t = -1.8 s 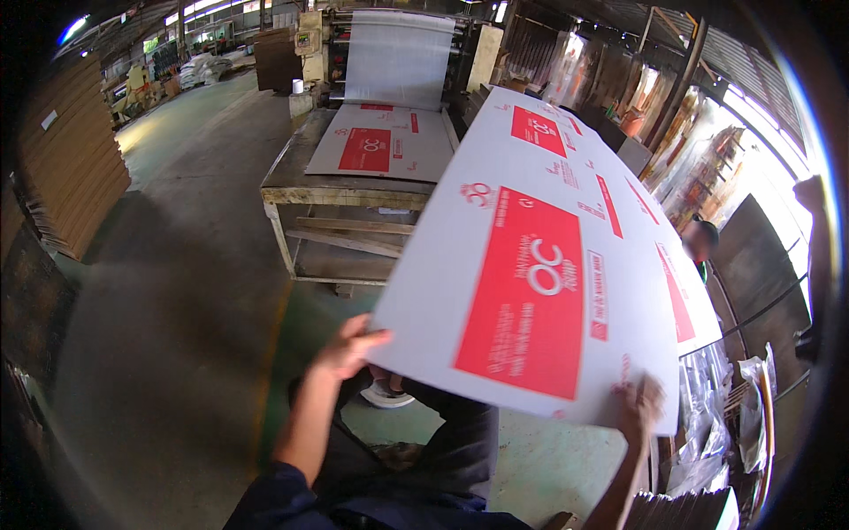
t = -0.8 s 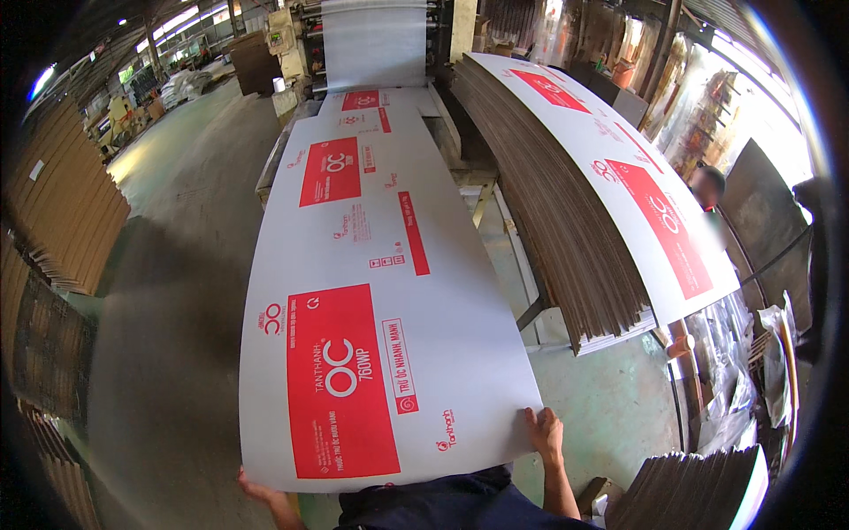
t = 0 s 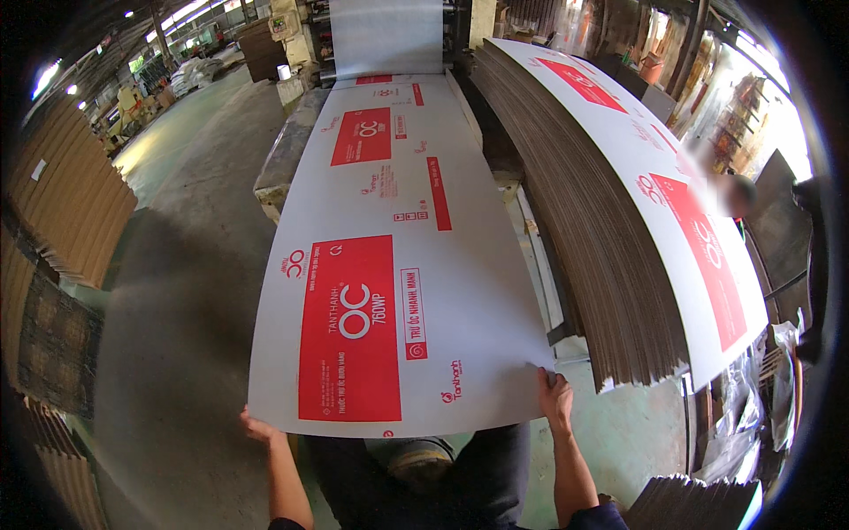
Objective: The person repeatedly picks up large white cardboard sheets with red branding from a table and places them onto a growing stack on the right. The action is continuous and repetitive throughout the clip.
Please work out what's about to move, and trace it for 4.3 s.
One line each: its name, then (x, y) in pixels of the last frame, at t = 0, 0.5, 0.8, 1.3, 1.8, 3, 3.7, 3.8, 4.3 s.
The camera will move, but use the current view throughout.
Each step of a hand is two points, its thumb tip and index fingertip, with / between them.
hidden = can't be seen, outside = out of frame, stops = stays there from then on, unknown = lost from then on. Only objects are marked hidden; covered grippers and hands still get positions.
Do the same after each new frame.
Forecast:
white cardboard sheet with red print: (394, 196) (401, 155) (394, 128) (394, 128) (394, 128) (394, 128) (394, 128) (394, 128) hidden
white cardboard sheet with red print: (646, 139) (646, 139) (646, 139) (657, 145) (638, 178) (372, 258) (405, 224) (405, 214) (401, 153)
left hand: (245, 411)/(249, 402) (257, 328)/(265, 325) (237, 308)/(237, 318) (409, 421)/(413, 415) (486, 417)/(497, 388) (240, 475)/(253, 458) (235, 453)/(247, 439) (235, 441)/(248, 429) (252, 339)/(261, 334)
right hand: (541, 371)/(550, 382) (515, 296)/(522, 315) (520, 218)/(533, 214) (683, 357)/(695, 333) (566, 494)/(570, 464) (555, 443)/(571, 421) (558, 419)/(571, 403) (556, 410)/(568, 394) (523, 306)/(531, 302)

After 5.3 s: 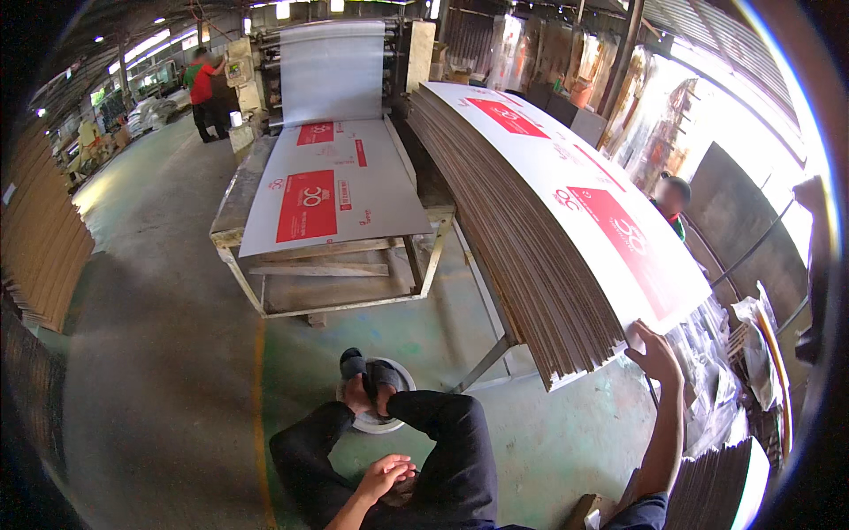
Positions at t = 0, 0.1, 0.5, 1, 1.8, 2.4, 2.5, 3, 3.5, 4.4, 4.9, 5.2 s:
white cardboard sheet with red print: (570, 159) (571, 159) (556, 181) (470, 206) (317, 284) (331, 225) (333, 218) (339, 198) (331, 196) stops
white cardboard sheet with red print: hidden hidden hidden (559, 160) (559, 160) (559, 160) (559, 160) (559, 160) (559, 160) (564, 213) (470, 243) (399, 291)
left hand: (403, 463)/(409, 459) (402, 464)/(408, 459) (428, 405)/(439, 381) (268, 413)/(260, 386) outside/(222, 518) (205, 444)/(212, 430) (203, 429)/(211, 415) (203, 351)/(210, 358) (300, 426)/(300, 422) (395, 449)/(397, 433) (266, 375)/(267, 363) (255, 494)/(258, 483)
right hand: (628, 351)/(635, 319) (634, 355)/(636, 323) (533, 461)/(519, 417) (621, 442)/(647, 427) (528, 461)/(543, 445) (490, 380)/(503, 372) (481, 369)/(495, 363) (454, 304)/(471, 302) (596, 337)/(609, 313) (581, 415)/(569, 403) (601, 433)/(596, 427) (550, 479)/(544, 492)

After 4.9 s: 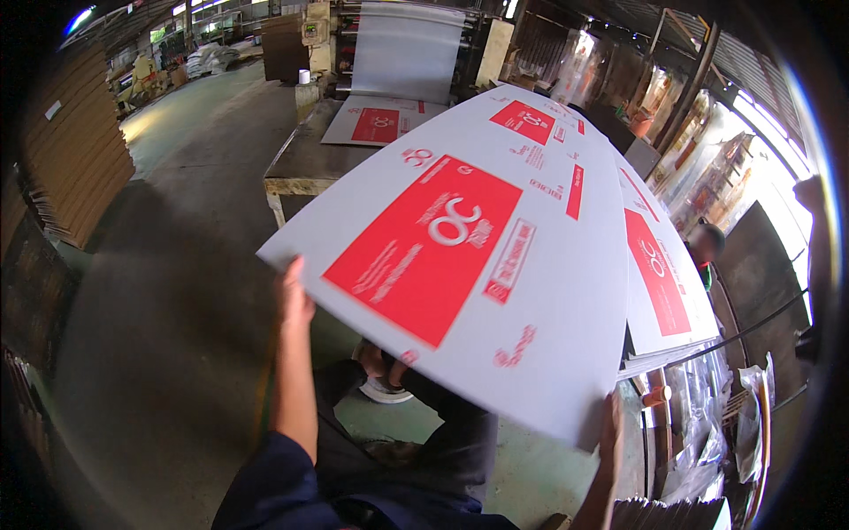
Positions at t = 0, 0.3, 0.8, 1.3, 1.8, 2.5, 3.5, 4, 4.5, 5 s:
white cardboard sheet with red print: (517, 185) (450, 200) (370, 240) (387, 195) (403, 169) (408, 145) stops
white cardboard sheet with red print: (639, 212) (639, 212) (639, 212) (639, 212) (639, 212) (639, 212) (605, 211) (537, 221) (448, 228) (396, 245)
left hand: (299, 258)/(302, 251) (240, 392)/(247, 384) (207, 448)/(208, 435) (222, 374)/(230, 365) (243, 308)/(255, 301) (323, 366)/(331, 370) (389, 351)/(396, 340) (340, 304)/(340, 287) (246, 398)/(253, 382) (223, 437)/(228, 425)
right hand: (607, 403)/(602, 400) (549, 440)/(539, 457) (504, 430)/(513, 420) (501, 379)/(512, 367) (489, 309)/(496, 311) (622, 332)/(631, 312) (564, 392)/(562, 361) (630, 410)/(647, 401) (554, 428)/(567, 417) (506, 435)/(519, 427)

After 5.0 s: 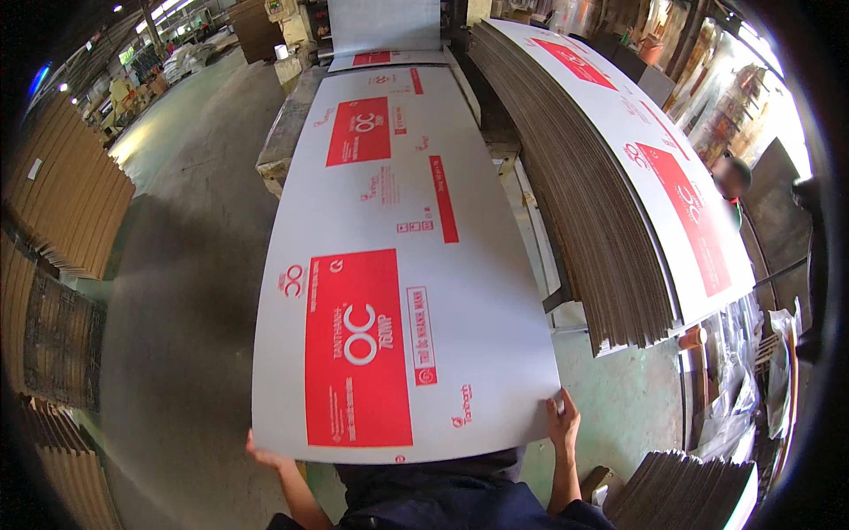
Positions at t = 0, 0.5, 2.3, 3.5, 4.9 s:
white cardboard sheet with red print: (393, 196) (392, 135) (381, 94) (381, 94) hidden
white cardboard sheet with red print: (634, 117) (634, 117) (627, 164) (372, 242) (410, 112)
left hand: (251, 434)/(254, 421) (257, 325)/(263, 316) (433, 335)/(454, 326) (271, 448)/(267, 437) (270, 280)/(271, 284)
right hand: (548, 399)/(562, 387) (527, 284)/(536, 283) (610, 379)/(615, 356) (543, 396)/(555, 394) (532, 222)/(540, 216)

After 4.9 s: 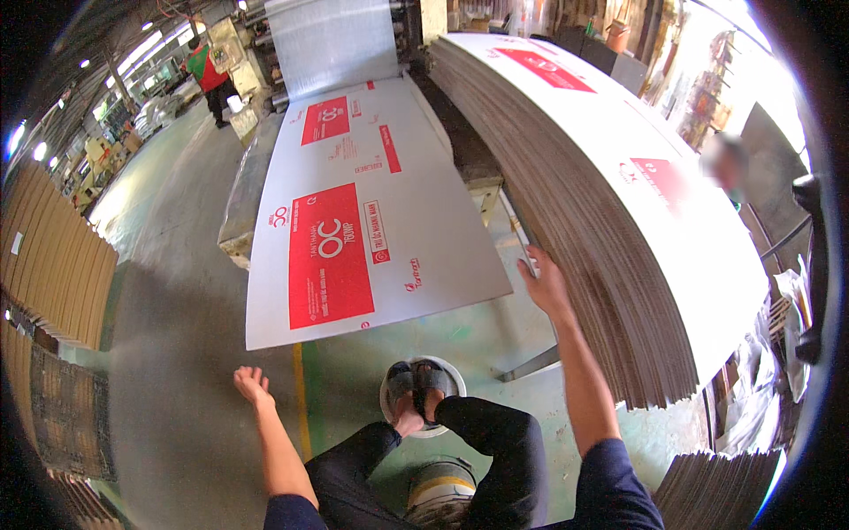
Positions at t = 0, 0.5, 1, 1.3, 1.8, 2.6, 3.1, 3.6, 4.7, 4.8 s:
white cardboard sheet with red print: (617, 119) (640, 130) (648, 134) (662, 175) (578, 209) (359, 333) (336, 278) (347, 180) (320, 157) (320, 157)
white cardboard sheet with red print: hidden hidden hidden hidden (620, 122) (620, 122) (620, 122) (620, 122) (639, 132) (638, 130)
left hand: (243, 367)/(247, 367) (427, 466)/(431, 459) (396, 493)/(399, 483) (471, 467)/(475, 443) (313, 448)/(301, 425) outside/(288, 529) (245, 479)/(248, 473) (243, 375)/(250, 368) (438, 468)/(442, 463) (425, 469)/(428, 463)
right hand: (529, 266)/(537, 256) (697, 359)/(707, 335) (717, 345)/(719, 321) (669, 415)/(669, 399) (688, 441)/(695, 435) (593, 475)/(601, 457) (547, 425)/(555, 409) (512, 300)/(520, 291) (721, 357)/(725, 334) (725, 356)/(727, 332)

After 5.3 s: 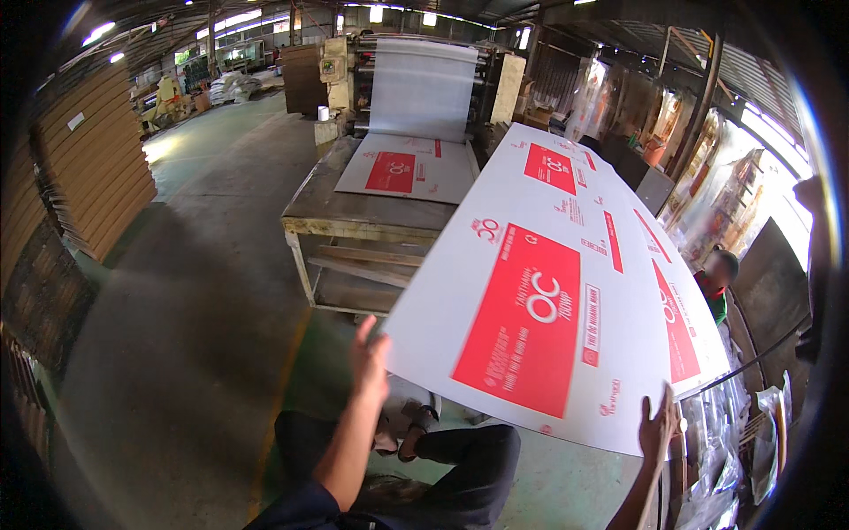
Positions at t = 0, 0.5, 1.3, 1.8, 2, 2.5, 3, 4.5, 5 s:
white cardboard sheet with red print: (564, 232) (440, 250) (409, 269) (415, 222) (418, 209) (422, 192) stops
white cardboard sheet with red print: (670, 265) (670, 265) (670, 265) (670, 265) (670, 265) (670, 265) (634, 236) (398, 281) (407, 289)
left hand: (390, 336)/(379, 318) (241, 415)/(239, 411) (223, 449)/(233, 436) (252, 364)/(262, 355) (261, 336)/(270, 332) (311, 365)/(314, 365) (385, 442)/(390, 440) (244, 461)/(247, 445) (239, 477)/(233, 465)
right hand: (640, 410)/(664, 394) (548, 462)/(559, 466) (517, 469)/(531, 456) (508, 375)/(513, 375) (503, 349)/(508, 351) (606, 346)/(619, 326) (672, 422)/(681, 400) (522, 443)/(524, 455) (525, 464)/(526, 478)

